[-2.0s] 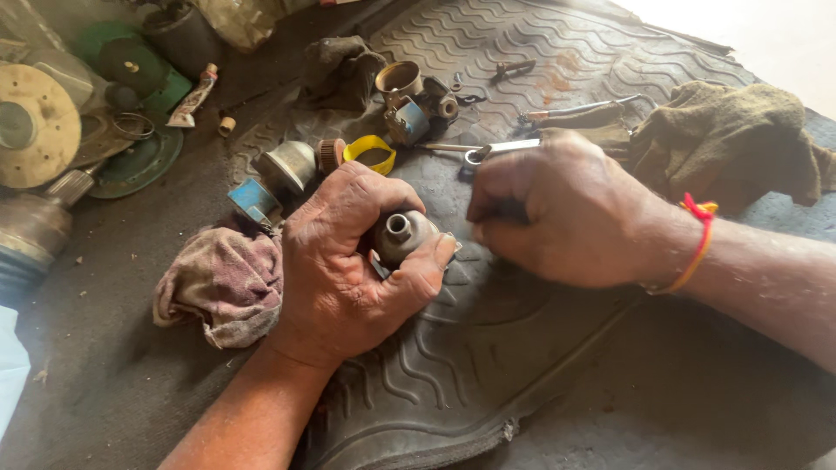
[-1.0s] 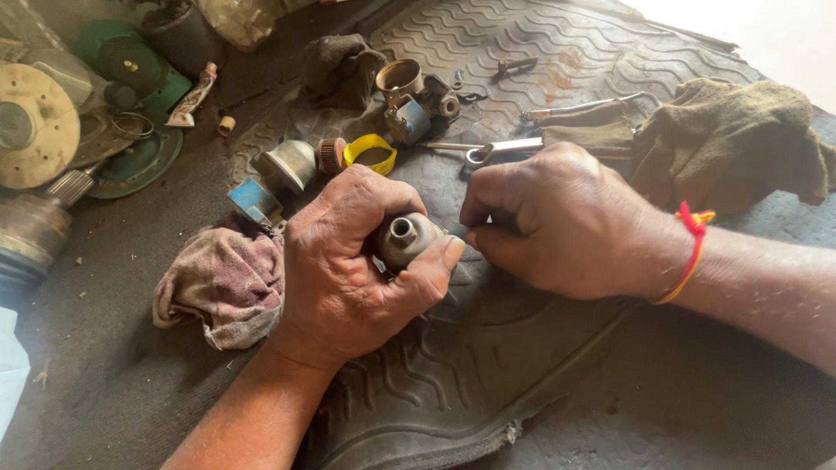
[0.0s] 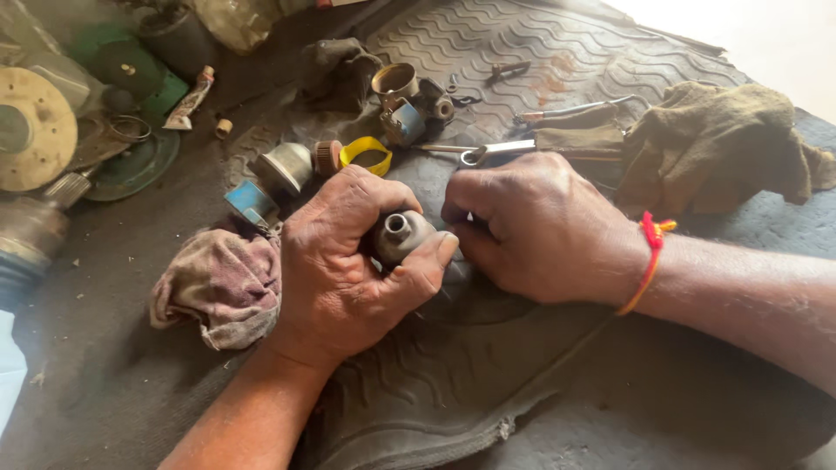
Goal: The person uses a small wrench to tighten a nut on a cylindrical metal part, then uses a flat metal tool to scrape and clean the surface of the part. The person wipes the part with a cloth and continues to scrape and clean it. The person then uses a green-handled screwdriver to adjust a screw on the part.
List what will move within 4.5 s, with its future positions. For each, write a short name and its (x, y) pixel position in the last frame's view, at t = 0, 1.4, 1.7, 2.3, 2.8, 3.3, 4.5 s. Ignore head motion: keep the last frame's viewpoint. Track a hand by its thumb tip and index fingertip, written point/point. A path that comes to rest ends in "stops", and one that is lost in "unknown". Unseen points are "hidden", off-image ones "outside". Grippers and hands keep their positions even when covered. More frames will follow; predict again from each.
metal solenoid valve with blue coil: (402, 240) (402, 251) (360, 238) (359, 235) (371, 236) (406, 220) (378, 196)
small flat metal scraper blade: hidden (487, 100) (476, 125) (461, 159) (459, 169) (458, 167) (453, 180)
left hand: (441, 242)/(413, 217) (385, 208)/(384, 190) (315, 171)/(343, 164) (328, 147)/(361, 185) (353, 144)/(377, 175) (430, 223)/(414, 191) (366, 181)/(382, 185)
right hand: (461, 235)/(465, 218) (519, 104)/(509, 86) (516, 133)/(495, 112) (498, 179)/(467, 145) (482, 192)/(460, 164) (480, 185)/(460, 155) (471, 192)/(485, 175)

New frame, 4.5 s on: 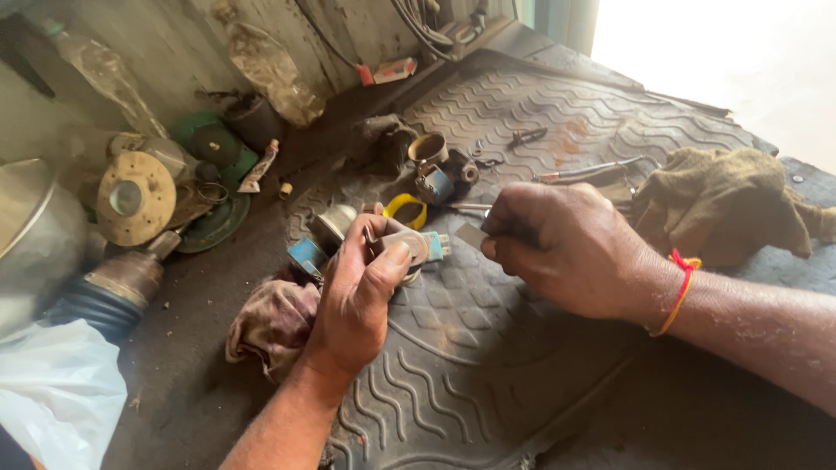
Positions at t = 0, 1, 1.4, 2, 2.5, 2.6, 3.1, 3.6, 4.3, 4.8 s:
metal solenoid valve with blue coil: (409, 252) (435, 259) (435, 261) (415, 255) (407, 264) (409, 267) (418, 258) (418, 252) (425, 248) (430, 250)
small flat metal scraper blade: (472, 236) (487, 220) (488, 223) (469, 233) (471, 240) (473, 240) (476, 246) (470, 238) (468, 225) (467, 233)
left hand: (400, 241)/(412, 242) (453, 266)/(443, 246) (451, 267)/(443, 247) (406, 257)/(421, 244) (385, 250)/(408, 246) (388, 250)/(415, 254) (393, 234)/(420, 242) (407, 234)/(427, 235) (412, 241)/(430, 242) (422, 242)/(435, 243)
right hand: (486, 247)/(499, 231) (497, 221)/(507, 213) (496, 226)/(503, 213) (485, 247)/(497, 232) (489, 248)/(470, 207) (495, 252)/(488, 233) (489, 246)/(489, 240) (477, 243)/(472, 247) (479, 228)/(486, 237) (475, 237)/(482, 239)

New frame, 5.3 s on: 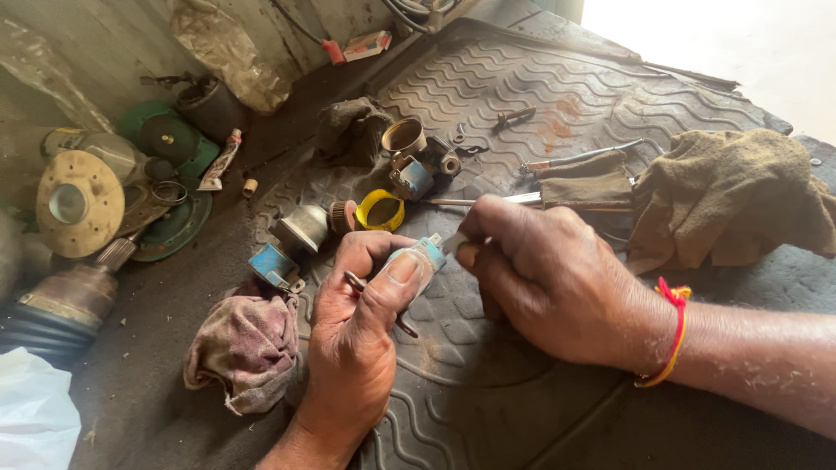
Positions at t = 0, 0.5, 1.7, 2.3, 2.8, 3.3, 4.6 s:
right hand: (464, 250)/(474, 249) (466, 254)/(475, 254) (465, 240)/(476, 245) (462, 258)/(478, 252) (467, 254)/(480, 251) (469, 250)/(479, 247) (471, 241)/(487, 235)

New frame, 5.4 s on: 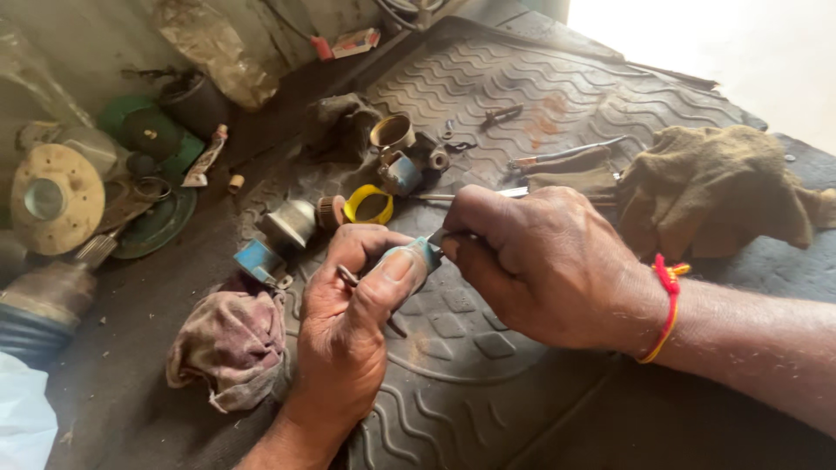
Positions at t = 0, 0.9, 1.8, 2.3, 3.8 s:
metal solenoid valve with blue coil: (408, 266) (407, 272) (402, 269) (401, 270) (387, 284)
small flat metal scraper blade: (438, 238) (449, 221) (433, 239) (436, 234) (444, 235)
left hand: (398, 261)/(410, 251) (398, 267)/(407, 254) (390, 264)/(405, 252) (392, 263)/(405, 253) (362, 257)/(391, 267)
right hand: (453, 247)/(462, 237) (453, 224)/(470, 220) (448, 248)/(461, 239) (447, 242)/(468, 236) (454, 245)/(465, 233)

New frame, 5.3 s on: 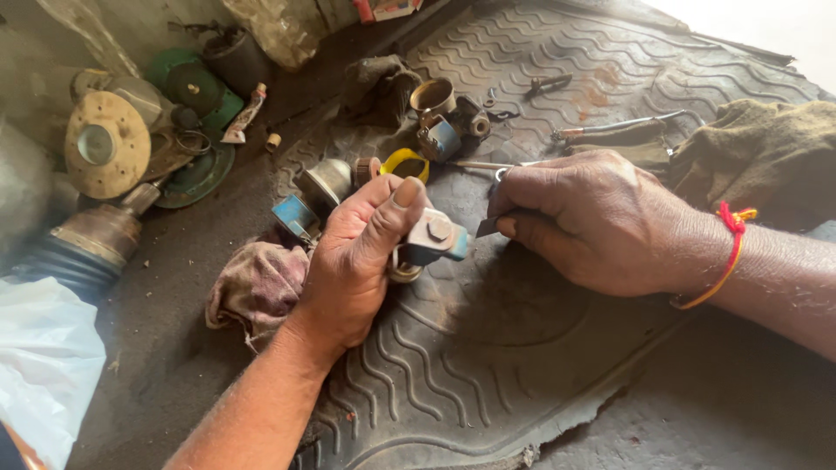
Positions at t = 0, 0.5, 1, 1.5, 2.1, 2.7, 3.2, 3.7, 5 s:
metal solenoid valve with blue coil: (426, 240) (415, 246) (411, 242) (408, 246) (392, 244) (404, 257) (413, 256) (423, 257) (422, 251)
small flat metal scraper blade: (487, 227) (489, 228) (484, 230) (464, 245) (482, 303) (466, 251) (464, 250) (470, 248) (466, 261)
left hand: (406, 191)/(428, 219) (378, 189)/(422, 201) (381, 181)/(419, 218) (380, 189)/(420, 217) (370, 186)/(407, 220) (395, 221)/(414, 221) (394, 197)/(424, 223) (404, 198)/(427, 237) (393, 191)/(424, 228)
right hand: (508, 230)/(503, 218) (513, 234)/(500, 215) (503, 235)/(500, 224) (487, 252)/(479, 234) (506, 297)/(504, 289) (491, 263)/(497, 245) (483, 263)/(493, 247) (486, 261)/(494, 248) (484, 275)/(493, 263)

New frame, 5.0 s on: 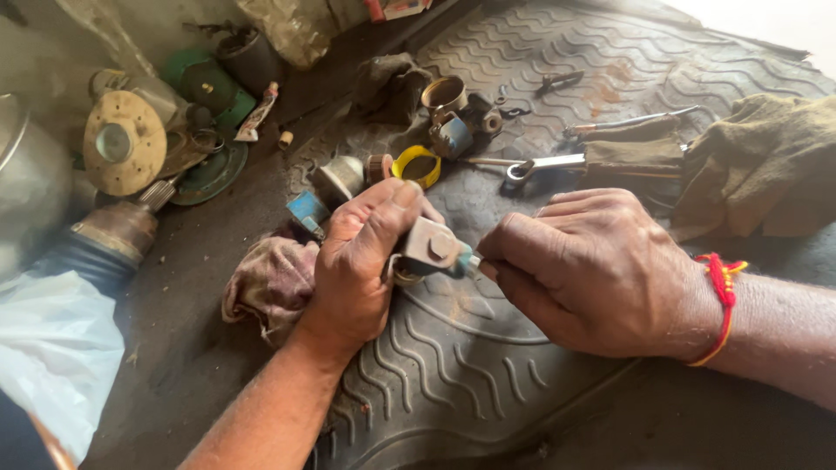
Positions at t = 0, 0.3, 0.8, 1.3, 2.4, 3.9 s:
metal solenoid valve with blue coil: (430, 251) (428, 248) (431, 237) (442, 204) (444, 221) (436, 219)
small flat metal scraper blade: (474, 261) (476, 256) (474, 248) (471, 195) (482, 196) (476, 214)
left hand: (402, 191)/(432, 227) (395, 182)/(431, 221) (405, 180)/(434, 211) (430, 165)/(439, 171) (432, 184)/(439, 180) (422, 178)/(429, 176)
right hand: (493, 274)/(501, 263) (493, 269)/(507, 259) (485, 256)/(498, 246) (484, 204)/(487, 196) (496, 196)/(506, 196) (496, 216)/(506, 213)

